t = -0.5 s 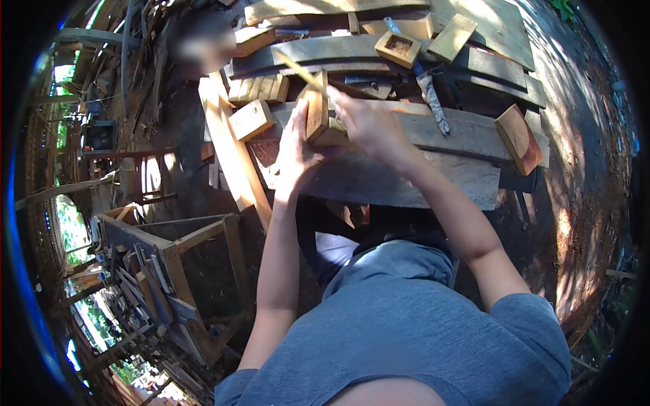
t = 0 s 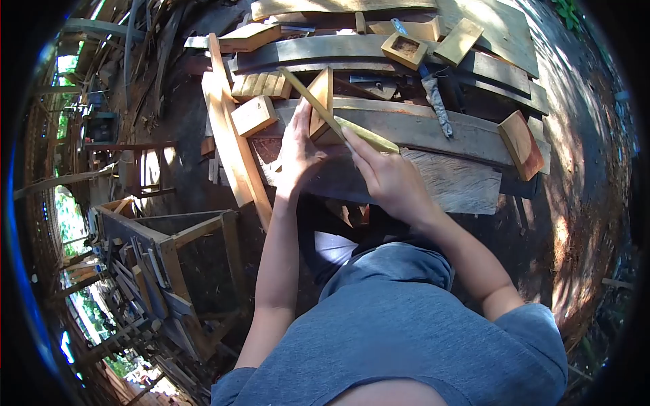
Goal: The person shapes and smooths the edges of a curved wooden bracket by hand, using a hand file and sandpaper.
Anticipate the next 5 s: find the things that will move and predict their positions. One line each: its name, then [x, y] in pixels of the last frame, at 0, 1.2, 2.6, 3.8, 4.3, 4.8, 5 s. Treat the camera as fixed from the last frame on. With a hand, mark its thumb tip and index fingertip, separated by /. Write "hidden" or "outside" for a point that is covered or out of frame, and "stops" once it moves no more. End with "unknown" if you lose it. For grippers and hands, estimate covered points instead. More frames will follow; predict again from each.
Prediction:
long thin yellowish hand file: [323, 113] [324, 97] [326, 77] [317, 100] [316, 113] [313, 92] [318, 82]
right hand: [354, 147]/[342, 120] [359, 134]/[348, 116] [352, 112]/[348, 96] [353, 142]/[343, 119] [353, 153]/[339, 126] [345, 121]/[336, 104] [343, 109]/[336, 94]

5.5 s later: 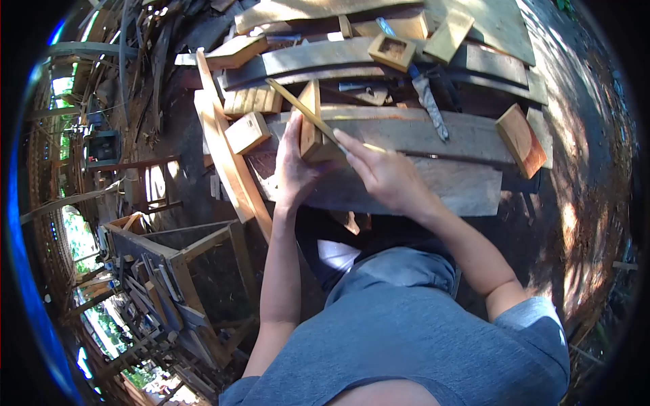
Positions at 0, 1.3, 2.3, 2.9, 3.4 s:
long thin yellowish hand file: [315, 120] [338, 114] [315, 96] [324, 87] [326, 88]
right hand: [346, 149]/[335, 126] [329, 97]/[320, 86] [337, 118]/[332, 104] [333, 100]/[329, 86] [336, 96]/[329, 84]

